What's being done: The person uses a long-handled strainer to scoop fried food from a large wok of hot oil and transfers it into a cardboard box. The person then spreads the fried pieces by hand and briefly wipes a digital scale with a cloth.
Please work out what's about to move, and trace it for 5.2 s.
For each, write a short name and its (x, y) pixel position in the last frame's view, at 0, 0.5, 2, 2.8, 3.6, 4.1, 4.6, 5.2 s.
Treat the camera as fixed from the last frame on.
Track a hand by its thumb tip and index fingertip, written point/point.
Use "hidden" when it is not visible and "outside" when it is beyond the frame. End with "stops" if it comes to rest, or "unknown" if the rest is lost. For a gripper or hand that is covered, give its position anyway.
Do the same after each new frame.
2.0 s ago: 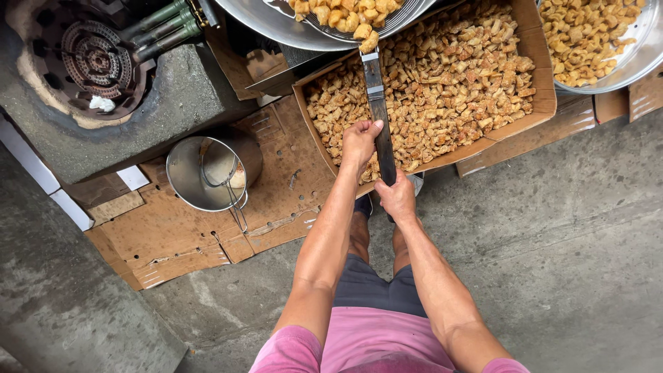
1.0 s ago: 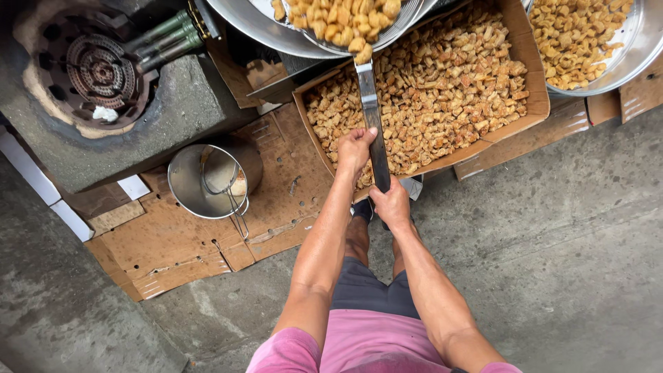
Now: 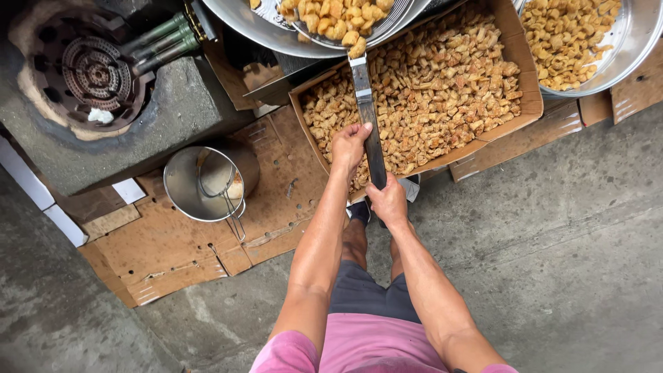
long-handled wire strainer: (358, 62) (358, 62) (597, 111) (599, 131) (612, 68) outside outside outside
left hand: (369, 127)/(370, 132) (370, 128)/(370, 133) (547, 155)/(541, 163) (570, 157)/(578, 167) (558, 134)/(562, 139) (502, 39)/(492, 26) outside outside
right hand: (369, 183)/(375, 182) (370, 188)/(376, 187) (540, 197)/(542, 204) (556, 203)/(569, 201) (540, 186)/(540, 180) (492, 59)/(503, 43) outside (503, 20)/outside

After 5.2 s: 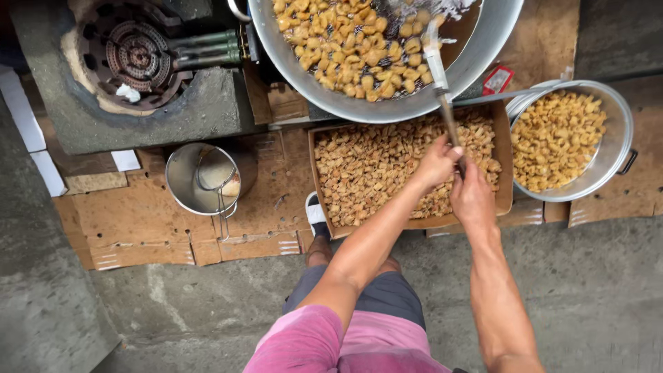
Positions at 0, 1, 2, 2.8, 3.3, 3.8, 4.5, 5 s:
long-handled wire strainer: (436, 67) (350, 84) (385, 127) (387, 132) (386, 133) (386, 132) (388, 133) (394, 134)
left hand: (461, 150)/(452, 137) (364, 156)/(353, 152) (375, 190)/(377, 192) (386, 190)/(383, 187) (387, 190)/(383, 184) (387, 189)/(383, 184) (387, 190)/(385, 186) (387, 198)/(389, 193)
right hand: (458, 177)/(468, 159) (348, 178)/(350, 176) (363, 227)/(366, 223) (374, 223)/(378, 224) stops

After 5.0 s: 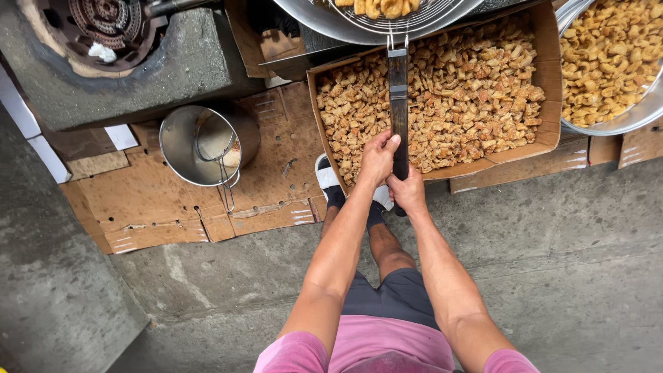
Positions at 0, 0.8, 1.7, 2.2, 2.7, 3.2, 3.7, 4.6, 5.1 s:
long-handled wire strainer: (398, 57) (398, 61) (391, 59) (389, 49) (388, 53) (383, 41) (381, 39) (384, 38) (386, 44)
left hand: (396, 139)/(398, 133) (391, 138)/(391, 134) (383, 140)/(384, 141) (378, 136)/(380, 136) (376, 131)/(374, 142) (374, 113)/(373, 124) (374, 110)/(371, 121) (376, 109)/(374, 120) (375, 115)/(373, 126)
right hand: (387, 173)/(389, 173) (378, 179)/(379, 175) (368, 177)/(370, 176) (364, 175)/(367, 175) (360, 170)/(366, 177) (372, 146)/(364, 160) (358, 150)/(364, 157) (360, 157)/(365, 150) (358, 163)/(362, 160)

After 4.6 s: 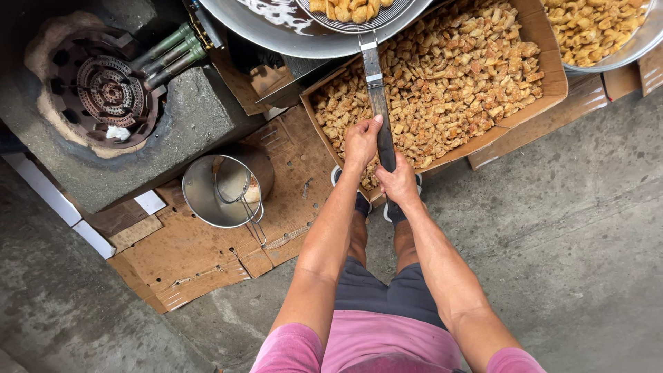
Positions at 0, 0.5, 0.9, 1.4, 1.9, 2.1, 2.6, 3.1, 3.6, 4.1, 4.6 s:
long-handled wire strainer: (369, 52) (372, 57) (409, 54) (584, 55) (631, 108) (628, 110) outside outside outside (390, 23) outside
left hand: (380, 119)/(381, 129) (381, 125)/(382, 135) (407, 127)/(404, 139) (542, 125)/(528, 135) (595, 145)/(587, 160) (600, 152)/(594, 159) (625, 159)/(605, 153) (588, 75)/(562, 68) (518, 58)/(503, 71) (427, 110)/(401, 109) (441, 24)/(419, 34)
right hand: (377, 169)/(380, 161) (377, 175)/(381, 170) (395, 177)/(398, 171) (526, 165)/(527, 167) (585, 179)/(596, 177) (586, 180)/(605, 172) (600, 176)/(611, 169) (560, 110)/(574, 91) (506, 92)/(506, 84) (412, 135)/(406, 130) (423, 56)/(421, 54)

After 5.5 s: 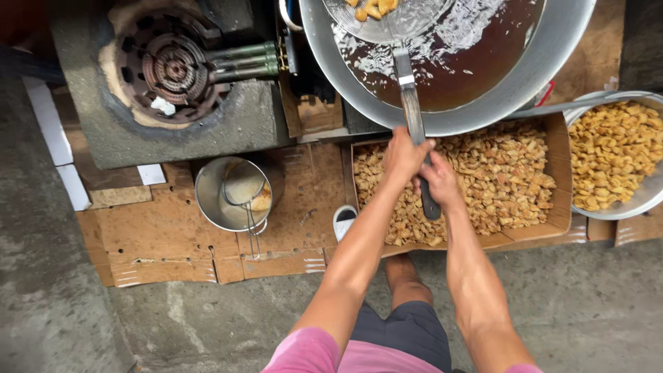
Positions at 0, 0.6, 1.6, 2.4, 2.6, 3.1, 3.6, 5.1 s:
long-handled wire strainer: (403, 60) (419, 94) (436, 171) (461, 180) (464, 184) (485, 189) (612, 261) (515, 264)
left hand: (429, 146)/(409, 142) (419, 175)/(410, 169) (424, 236)/(422, 234) (452, 245)/(448, 244) (454, 243)/(450, 243) (471, 254)/(468, 254) (562, 320)/(548, 299) (502, 320)/(492, 321)
right hand: (418, 167)/(413, 159) (410, 206)/(408, 202) (422, 278)/(422, 273) (452, 288)/(452, 281) (453, 286)/(453, 280) (468, 295)/(468, 284) (537, 337)/(536, 333) (495, 357)/(496, 351)

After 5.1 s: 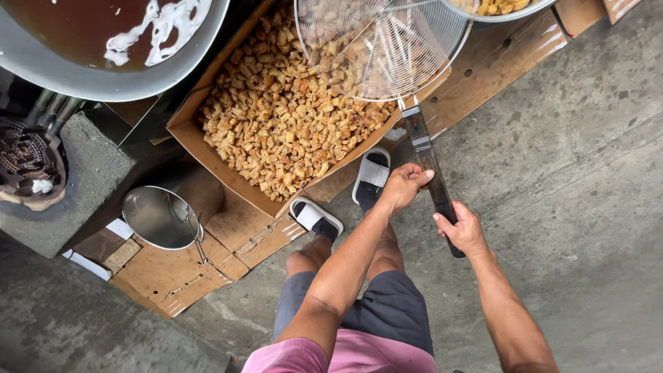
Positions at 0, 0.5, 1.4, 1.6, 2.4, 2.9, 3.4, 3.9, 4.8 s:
long-handled wire strainer: (408, 104) (373, 115) (399, 136) stops
handful of fried pieces: hidden hidden (273, 144) (273, 144) (273, 122) (268, 111) (308, 104) (351, 89) (351, 89)
left hand: (431, 173)/(424, 179) (399, 169)/(395, 173) (271, 178)/(240, 128) (271, 162)/(227, 120) (251, 121)/(225, 108) (252, 119)/(234, 105) (294, 104)/(273, 59) (265, 78)/(258, 55) (264, 98)/(246, 73)
right hand: (436, 215)/(440, 208) (400, 198)/(415, 181) (320, 128)/(359, 137) (320, 124)/(355, 131) (305, 118)/(325, 110) (282, 113)/(295, 111) (336, 107)/(317, 95) (355, 145)/(384, 147) (338, 115)/(359, 112)

